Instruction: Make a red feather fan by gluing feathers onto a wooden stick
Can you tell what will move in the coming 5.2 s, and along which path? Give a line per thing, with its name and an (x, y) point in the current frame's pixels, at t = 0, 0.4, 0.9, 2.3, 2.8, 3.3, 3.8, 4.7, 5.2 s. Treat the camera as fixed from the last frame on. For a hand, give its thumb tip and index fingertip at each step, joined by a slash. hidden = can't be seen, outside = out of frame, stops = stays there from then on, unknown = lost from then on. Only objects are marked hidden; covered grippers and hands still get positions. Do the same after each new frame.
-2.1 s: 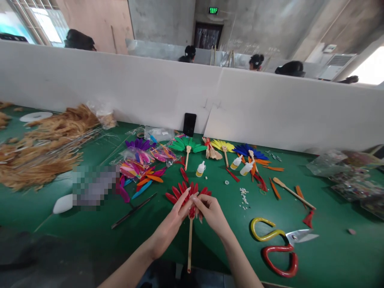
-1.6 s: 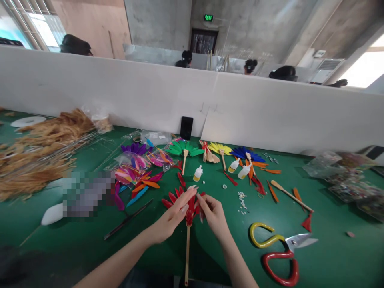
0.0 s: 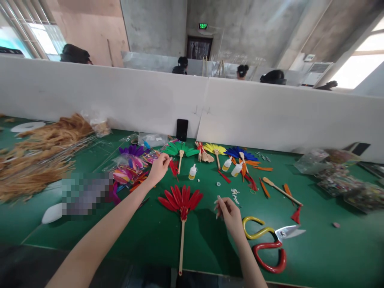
single red feather: (173, 167) (190, 198) (181, 209) (166, 223) (155, 219) (164, 215) (186, 199) (176, 188) (170, 182)
small glue bottle with yellow label: (193, 172) (193, 172) (193, 172) (204, 210) (208, 208) (202, 205) (199, 204) (200, 193) (215, 193)
left hand: (172, 158)/(169, 162) (192, 185)/(188, 189) (182, 199)/(187, 206) (178, 221)/(180, 211) (167, 216)/(170, 207) (175, 215)/(178, 217) (187, 210)/(192, 199) (188, 196)/(189, 183) (181, 185)/(182, 177)
right hand: (219, 198)/(218, 204) (192, 213)/(189, 216) (179, 219)/(178, 226) (198, 214)/(206, 200) (200, 210)/(203, 204) (199, 204)/(201, 202) (194, 208)/(193, 192) (195, 196)/(196, 192) (211, 195)/(210, 189)

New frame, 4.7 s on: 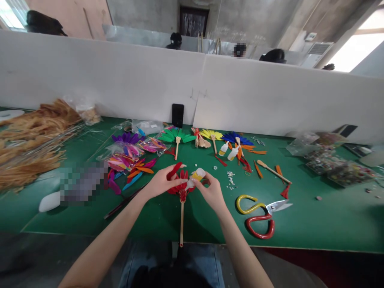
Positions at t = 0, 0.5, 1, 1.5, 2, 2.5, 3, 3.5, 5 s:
single red feather: (173, 171) (167, 166) (173, 170) (184, 185) (184, 187) (181, 185) (181, 186) (181, 184) (187, 187)
small glue bottle with yellow label: (197, 176) (212, 175) (192, 177) (193, 185) (194, 187) (191, 185) (190, 185) (190, 183) (197, 186)
left hand: (185, 180)/(186, 167) (178, 169)/(179, 162) (186, 180)/(183, 166) (197, 199)/(198, 181) (197, 201)/(198, 184) (194, 197)/(197, 183) (194, 196)/(197, 184) (194, 193)/(197, 180) (200, 197)/(203, 183)
right hand: (193, 179)/(193, 175) (208, 178)/(207, 172) (191, 182)/(190, 177) (193, 193)/(192, 183) (195, 196)/(192, 187) (193, 194)/(190, 185) (192, 193)/(190, 186) (192, 190)/(191, 186) (197, 193)/(197, 188)

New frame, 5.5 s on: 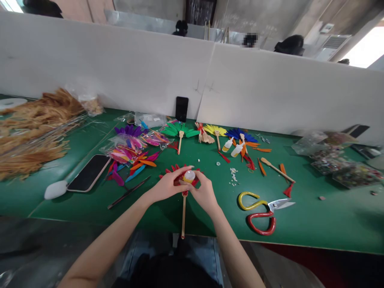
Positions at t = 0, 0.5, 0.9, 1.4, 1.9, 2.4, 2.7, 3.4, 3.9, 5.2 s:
single red feather: (179, 178) (187, 225) (188, 225) (188, 224) (188, 224) (188, 224) (188, 224) (188, 224) (183, 213) (176, 175)
small glue bottle with yellow label: (188, 178) (191, 181) (190, 182) (189, 182) (189, 182) (188, 182) (188, 183) (195, 180) (207, 182) (180, 180)
left hand: (190, 187)/(192, 167) (180, 225)/(191, 217) (181, 227)/(191, 218) (181, 226)/(191, 218) (181, 226)/(191, 218) (181, 225)/(190, 218) (181, 226)/(191, 219) (181, 225)/(190, 217) (178, 216)/(188, 207) (184, 177)/(181, 171)
right hand: (188, 183)/(187, 175) (187, 185)/(188, 179) (185, 186)/(187, 180) (185, 186)/(186, 181) (184, 186)/(185, 181) (185, 187)/(185, 181) (184, 188)/(184, 182) (190, 185)/(190, 180) (201, 185)/(202, 179) (202, 170)/(204, 171)

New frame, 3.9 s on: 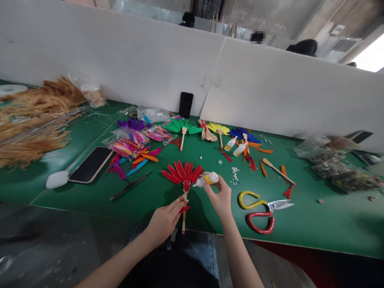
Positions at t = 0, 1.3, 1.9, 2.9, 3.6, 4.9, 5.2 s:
single red feather: (185, 209) (179, 170) (179, 169) (170, 170) (173, 168) (178, 195) (187, 216)
small glue bottle with yellow label: (209, 179) (183, 175) (183, 174) (176, 173) (179, 173) (202, 180) (204, 184)
left hand: (180, 211)/(189, 202) (188, 173)/(185, 167) (187, 173)/(184, 167) (180, 172)/(177, 166) (182, 172)/(180, 166) (178, 196)/(185, 188) (182, 217)/(191, 205)
right hand: (204, 182)/(205, 176) (205, 167)/(206, 169) (202, 168)/(203, 172) (194, 163)/(195, 167) (194, 163)/(194, 166) (197, 187)/(198, 179) (197, 187)/(197, 181)

